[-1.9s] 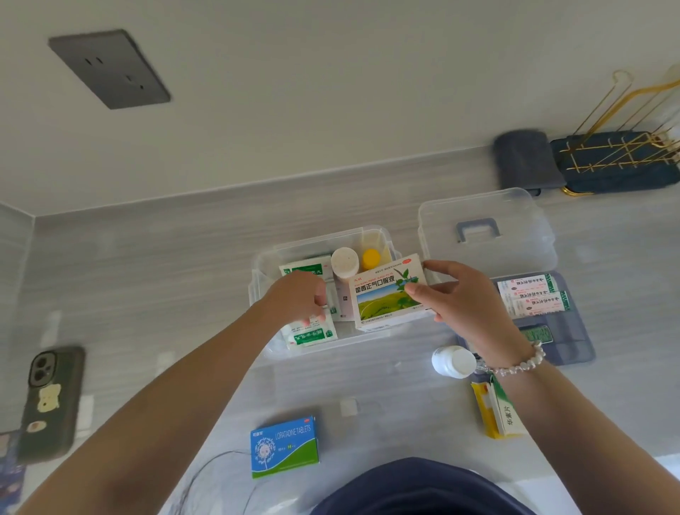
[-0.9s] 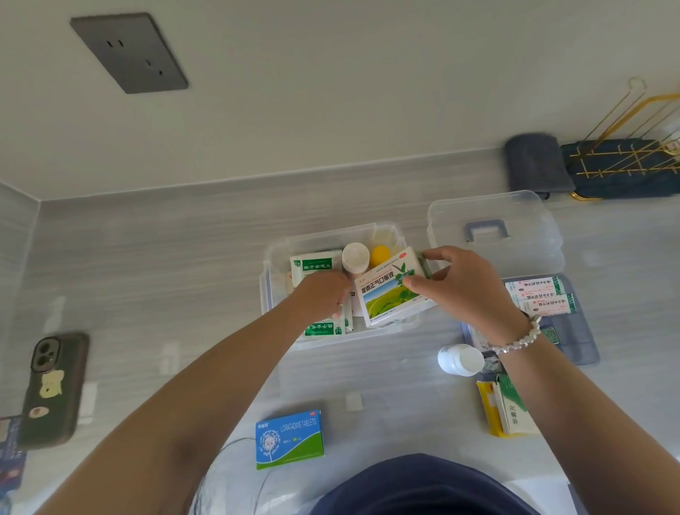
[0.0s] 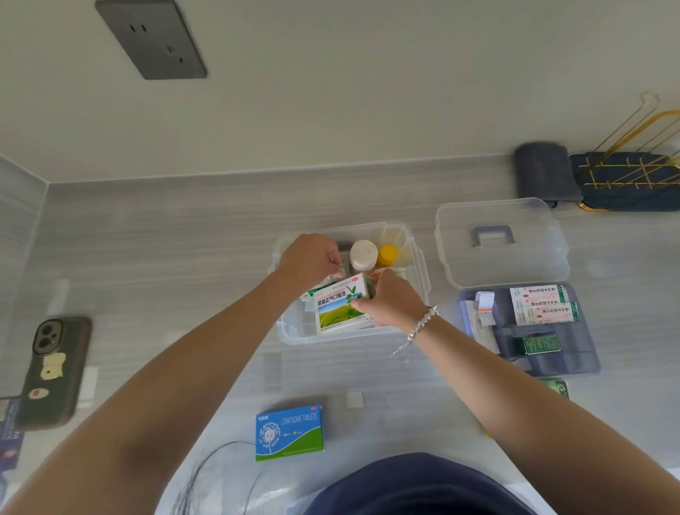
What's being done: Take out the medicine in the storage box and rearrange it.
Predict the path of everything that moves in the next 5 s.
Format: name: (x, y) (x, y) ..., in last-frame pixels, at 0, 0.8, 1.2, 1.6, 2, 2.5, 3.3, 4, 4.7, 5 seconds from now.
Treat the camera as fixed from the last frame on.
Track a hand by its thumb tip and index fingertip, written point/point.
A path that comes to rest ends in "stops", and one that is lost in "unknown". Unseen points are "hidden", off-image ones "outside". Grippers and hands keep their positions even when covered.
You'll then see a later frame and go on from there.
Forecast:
white medicine box with landscape picture: (342, 305) (325, 311) (336, 315) (336, 315) (336, 315) (336, 315) (336, 315) (336, 315) hidden hidden
green and white medicine box: (555, 390) (555, 390) (555, 390) (555, 390) (555, 390) (546, 414) (547, 379) (357, 290) (337, 304) (337, 303)
left hand: (341, 273)/(339, 268) (329, 255)/(339, 256) (345, 272)/(354, 274) (442, 331)/(451, 336) (508, 387)/(519, 394) (509, 408)/(505, 399) (507, 381)/(545, 380) (330, 297)/(313, 272) (329, 292)/(304, 269) (326, 285)/(316, 274)
right hand: (352, 302)/(367, 300) (343, 306)/(357, 307) (385, 300)/(380, 284) (497, 348)/(493, 332) (548, 394)/(544, 377) (554, 417)/(564, 386) (574, 370)/(574, 352) (385, 279)/(390, 266) (352, 297)/(372, 305) (348, 294)/(361, 291)

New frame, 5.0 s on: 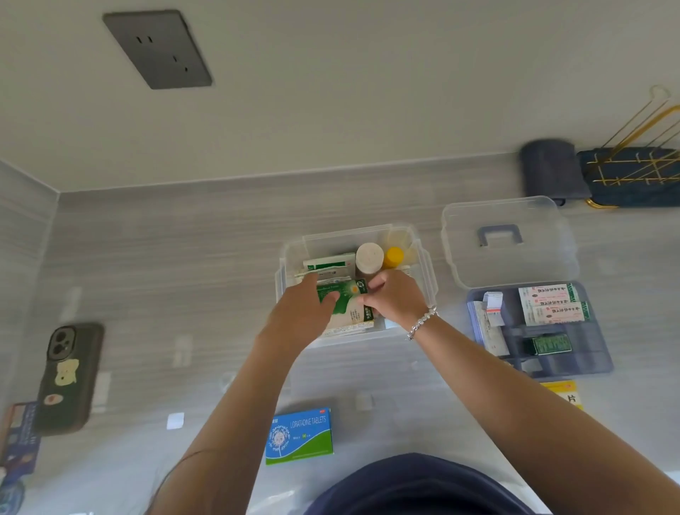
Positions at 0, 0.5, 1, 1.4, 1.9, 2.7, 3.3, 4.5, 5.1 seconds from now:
green and white medicine box: (344, 306) (325, 303) (325, 303) (325, 303) (325, 303) (325, 303) (325, 303) hidden hidden
yellow medicine box: (563, 394) (563, 394) (563, 394) (564, 421) (588, 420) (504, 355) (368, 303) (340, 316) (340, 316)
white pill bottle: (463, 366) (463, 366) (463, 366) (463, 366) (463, 366) (385, 333) (296, 290) (337, 265) (316, 269)
left hand: (333, 289)/(323, 277) (341, 312)/(351, 306) (496, 407)/(511, 417) (522, 416)/(514, 404) (498, 383)/(458, 354) (394, 330)/(383, 316) (298, 286)/(284, 266) (351, 273)/(347, 243) (407, 301)/(415, 303)
right hand: (356, 297)/(368, 294) (410, 301)/(400, 290) (571, 392)/(560, 379) (577, 419)/(569, 417) (611, 404)/(612, 402) (540, 337)/(537, 334) (396, 288)/(407, 285) (399, 304)/(394, 287) (457, 327)/(448, 310)

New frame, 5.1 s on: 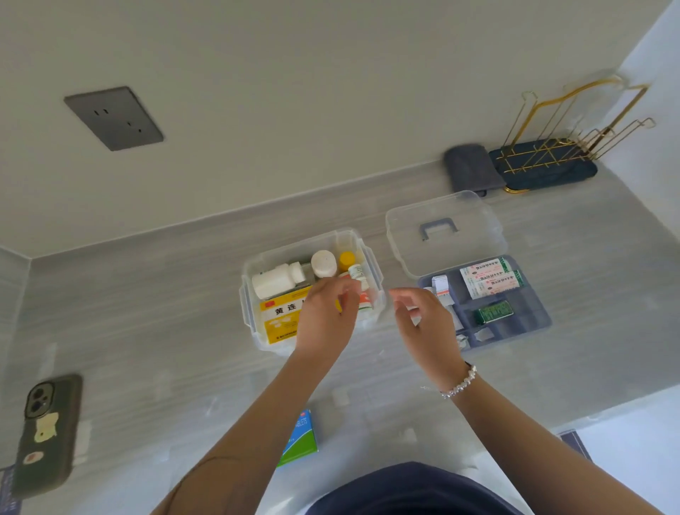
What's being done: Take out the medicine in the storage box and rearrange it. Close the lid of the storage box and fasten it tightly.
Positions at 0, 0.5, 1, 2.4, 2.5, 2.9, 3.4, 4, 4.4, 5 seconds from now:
blue-gray compartment tray: (484, 304) (484, 304) (486, 304) (304, 273) (306, 273) (313, 284) (314, 284) (321, 271) (329, 259) (335, 257)
left hand: (352, 286)/(360, 288) (452, 304)/(445, 301) (445, 320)/(452, 323) (246, 301)/(240, 285) (249, 302)/(242, 290) (257, 311)/(248, 303) (248, 288)/(253, 276) (262, 277)/(268, 273) (272, 259)/(277, 264) (442, 242)/(438, 232)
right hand: (400, 302)/(391, 289) (523, 307)/(520, 294) (532, 306)/(527, 305) (362, 257)/(366, 254) (361, 260)/(366, 258) (372, 271)/(373, 271) (361, 249)/(367, 252) (369, 238)/(376, 238) (377, 226)/(383, 226) (482, 240)/(481, 235)

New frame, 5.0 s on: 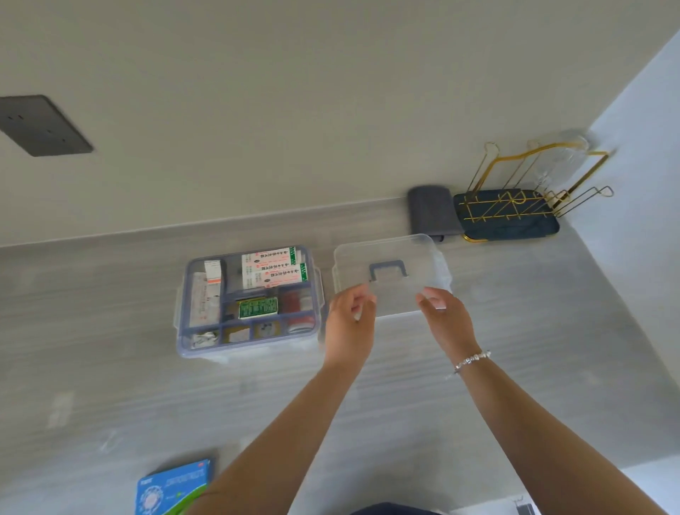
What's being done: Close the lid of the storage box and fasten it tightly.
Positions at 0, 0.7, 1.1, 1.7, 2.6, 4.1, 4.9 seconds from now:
blue-gray compartment tray: (249, 301) (249, 301) (249, 301) (249, 301) (249, 301) (249, 301) (242, 222)
clear lid with handle: (391, 276) (411, 273) (414, 268) (296, 300) (256, 296) (252, 295) (244, 221)
clear plastic storage box: (251, 315) (251, 315) (251, 315) (251, 315) (251, 315) (251, 315) (245, 241)
left hand: (369, 296)/(369, 283) (385, 299)/(360, 275) (362, 274)/(331, 248) (199, 263)/(185, 243) (190, 279)/(183, 268) (188, 300)/(173, 284) (190, 230)/(190, 219)
right hand: (419, 294)/(422, 286) (465, 279)/(466, 279) (480, 268)/(499, 251) (357, 240)/(370, 235) (303, 267)/(307, 249) (307, 285)/(324, 261) (292, 223)/(293, 207)

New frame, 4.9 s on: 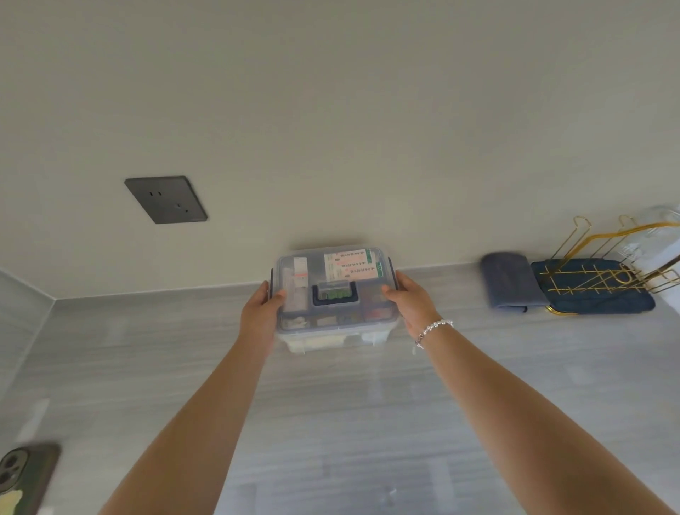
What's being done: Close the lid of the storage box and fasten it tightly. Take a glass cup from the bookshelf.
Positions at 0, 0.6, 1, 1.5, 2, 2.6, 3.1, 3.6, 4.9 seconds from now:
blue and green medicine box: outside outside outside (329, 478) (343, 460) stops
left hand: (284, 296)/(281, 284) (269, 409)/(263, 393) outside (309, 467)/(300, 445) (303, 405)/(318, 394) unknown
right hand: (383, 292)/(381, 276) (353, 399)/(363, 383) outside (356, 466)/(362, 468) (383, 396)/(375, 376) unknown

